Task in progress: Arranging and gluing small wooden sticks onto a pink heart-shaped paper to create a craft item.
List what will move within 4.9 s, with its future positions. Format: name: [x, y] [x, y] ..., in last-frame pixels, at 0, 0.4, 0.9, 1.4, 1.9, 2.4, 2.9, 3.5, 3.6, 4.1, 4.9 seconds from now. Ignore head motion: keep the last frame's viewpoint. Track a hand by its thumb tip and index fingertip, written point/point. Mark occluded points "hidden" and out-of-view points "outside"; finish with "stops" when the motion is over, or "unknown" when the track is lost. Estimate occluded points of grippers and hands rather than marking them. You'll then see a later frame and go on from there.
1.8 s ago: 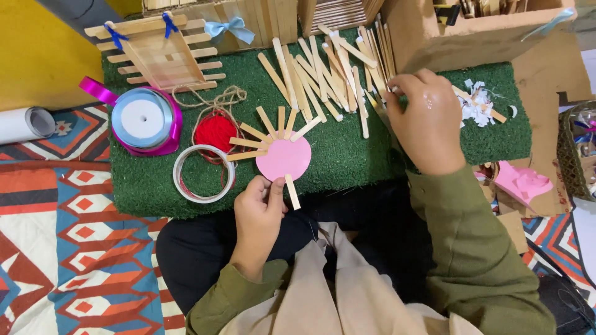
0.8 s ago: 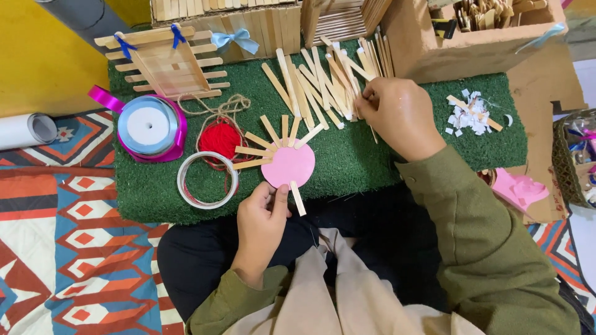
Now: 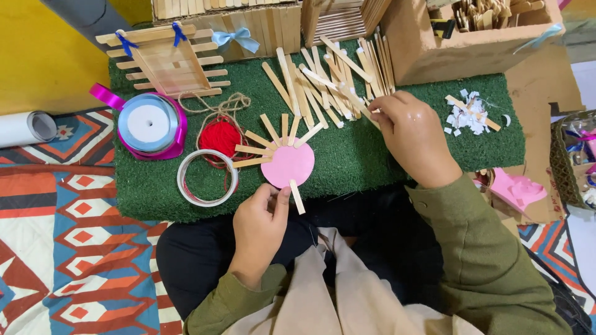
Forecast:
pink paper with wooden sticks attached: [288, 163] [290, 163] [293, 164] [298, 164] [300, 163] [299, 165] [295, 166] [295, 165] [295, 165] [297, 167] [312, 163]
black-handled scissors: [382, 134] [382, 134] [382, 134] [382, 134] [382, 134] [382, 134] [382, 134] [385, 141] [385, 142] [405, 158] [402, 253]
wooden craft stick with taped tip: hidden [379, 100] [331, 207] [323, 215] [320, 214] [319, 215] [316, 216] [316, 215] [318, 216] [326, 215] [365, 190]
long pale wooden stick with taped ends: [361, 107] [363, 125] stops
left hand: [287, 188]/[283, 205] [285, 188]/[294, 201] [306, 195]/[317, 196] [314, 198]/[320, 196] [314, 199]/[321, 194] [312, 202]/[319, 200] [308, 203]/[317, 201] [307, 203]/[317, 200] [308, 204]/[317, 200] [315, 206]/[324, 201] [349, 188]/[355, 179]
right hand: [374, 114]/[372, 108] [391, 113]/[389, 102] [330, 216]/[332, 197] [320, 222]/[324, 206] [316, 220]/[321, 206] [427, 201]/[432, 203] [468, 205]/[478, 206] [411, 161]/[415, 142] [412, 161]/[415, 144] [438, 184]/[433, 160] [402, 298]/[404, 253]

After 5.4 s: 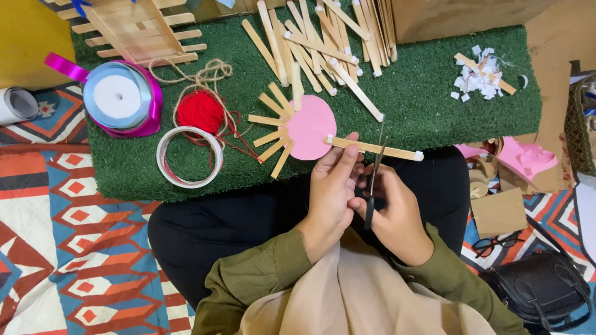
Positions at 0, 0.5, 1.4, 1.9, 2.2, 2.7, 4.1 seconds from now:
pink paper with wooden sticks attached: [309, 128] [315, 128] [317, 131] [314, 134] [314, 134] [311, 139] [299, 141]
black-handled scissors: [373, 177] [372, 170] [372, 168] [371, 168] [371, 168] [373, 168] [439, 112]
wooden craft stick with taped tip: [370, 148] [373, 143] [374, 144] [370, 143] [369, 143] [367, 142] [334, 164]
left hand: [355, 148]/[355, 133] [363, 148]/[358, 134] [364, 146]/[360, 136] [362, 144]/[358, 135] [361, 144]/[357, 135] [362, 144]/[356, 134] [337, 170]/[344, 163]
right hand: [347, 199]/[364, 171] [346, 193]/[358, 175] [343, 190]/[357, 178] [346, 189]/[361, 185] [348, 188]/[361, 187] [352, 188]/[363, 184] [416, 138]/[457, 132]

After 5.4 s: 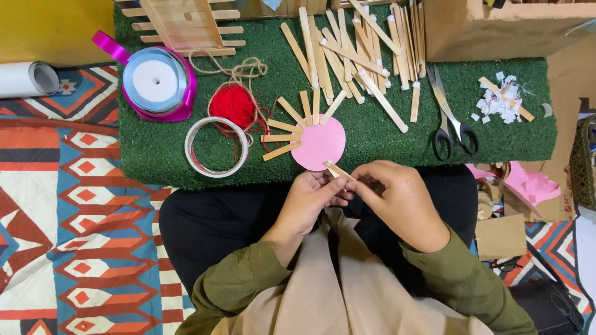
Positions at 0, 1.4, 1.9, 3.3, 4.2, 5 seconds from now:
pink paper with wooden sticks attached: [319, 143] [324, 142] [324, 142] [322, 140] [318, 143] [328, 155]
wooden craft stick with taped tip: [342, 173] [353, 179] [350, 183] [512, 89] [400, 154] [348, 174]
left hand: [343, 177]/[344, 175] [329, 182]/[332, 177] [334, 179]/[335, 179] [343, 189]/[346, 205] [330, 173]/[338, 166] [336, 185]/[337, 181]
right hand: [357, 184]/[353, 180] [370, 181]/[366, 186] [360, 189]/[362, 188] [527, 112]/[536, 110] [420, 162]/[418, 155] [362, 178]/[358, 176]

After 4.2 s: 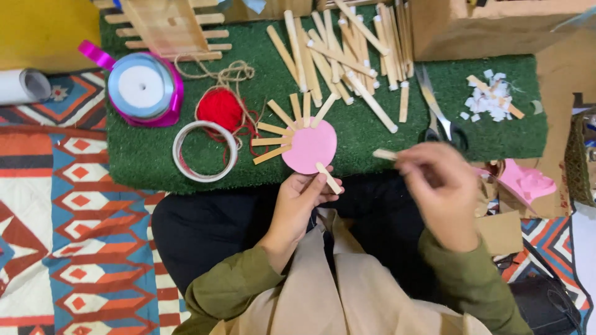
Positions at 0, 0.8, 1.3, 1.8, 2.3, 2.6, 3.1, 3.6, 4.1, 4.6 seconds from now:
pink paper with wooden sticks attached: [309, 147] [320, 159] [320, 158] [319, 161] [319, 164] [330, 171] [333, 172] [328, 169] [329, 167] [330, 164]
wooden craft stick with taped tip: [389, 156] [338, 178] [337, 178] [335, 182] [335, 184] [345, 193] hidden hidden hidden hidden
left hand: [322, 177]/[330, 169] [328, 188]/[329, 184] [328, 188]/[329, 185] [323, 179]/[326, 182] [325, 182]/[325, 185] [336, 188]/[338, 192] [339, 191]/[339, 195] [335, 189]/[336, 196] [332, 188]/[340, 190] [323, 186]/[333, 187]
right hand: [410, 164]/[407, 158] [352, 181]/[348, 179] [350, 183]/[346, 183] [351, 183]/[344, 183] [346, 189]/[343, 183] [343, 189]/[343, 178] [340, 192]/[343, 192] [336, 187]/[335, 186] [338, 185]/[336, 183] [339, 182]/[337, 181]

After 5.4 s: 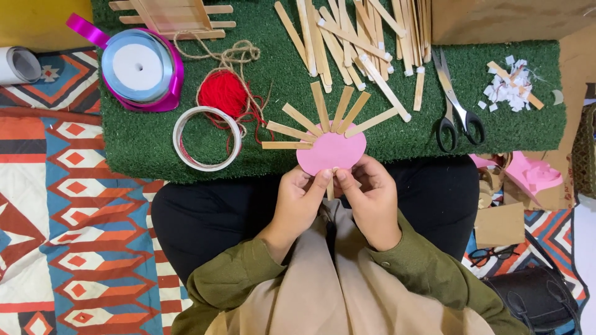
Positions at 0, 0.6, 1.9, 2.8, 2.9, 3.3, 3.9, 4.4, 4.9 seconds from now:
pink paper with wooden sticks attached: [331, 151] [330, 149] [336, 147] [313, 141] stops
short wooden stick piece with taped tip: [418, 89] [418, 89] [418, 89] [418, 89] [422, 87] [409, 122] [332, 180] [343, 188] [332, 183]
left hand: [332, 169]/[340, 173] [329, 168]/[337, 174] [333, 171]/[333, 171] [298, 157]/[305, 156] [299, 157]/[305, 159] [300, 174]/[290, 181] [335, 187]/[333, 186] [346, 196]/[342, 199] [335, 196]/[341, 193]
right hand: [340, 169]/[340, 165] [338, 170]/[338, 163] [343, 171]/[343, 165] [432, 107]/[438, 97] [424, 104]/[432, 100] [422, 144]/[425, 136] [335, 186]/[339, 178] [348, 180]/[346, 185] [518, 101]/[513, 99]

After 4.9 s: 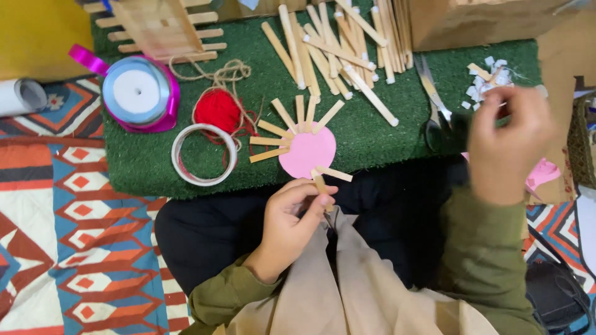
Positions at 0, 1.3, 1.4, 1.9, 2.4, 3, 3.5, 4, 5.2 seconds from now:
pink paper with wooden sticks attached: [307, 151] [311, 151] [319, 151] [325, 146] [325, 146] [324, 146] [325, 147] [336, 160] [338, 166]
wooden craft stick with taped tip: [335, 173] [344, 166] [353, 160] [355, 166] [357, 163] [357, 162] [356, 163] [355, 191] [345, 203]
short wooden stick piece with taped tip: [322, 189] [370, 185] [367, 187] [358, 148] [359, 145] [358, 144] [358, 144] [368, 176] hidden
left hand: [326, 201]/[331, 198] [308, 174]/[316, 183] [320, 175]/[329, 181] [321, 172]/[334, 177] [327, 171]/[340, 175] [327, 171]/[339, 175] [331, 170]/[338, 170] [340, 183]/[339, 182] [334, 187]/[332, 184]
right hand: [488, 102]/[484, 101] [380, 191]/[383, 186] [378, 192]/[380, 188] [360, 185]/[357, 187] [351, 182]/[352, 189] [350, 180]/[351, 185] [348, 180]/[350, 187] [385, 167]/[386, 152] [343, 188]/[347, 182]

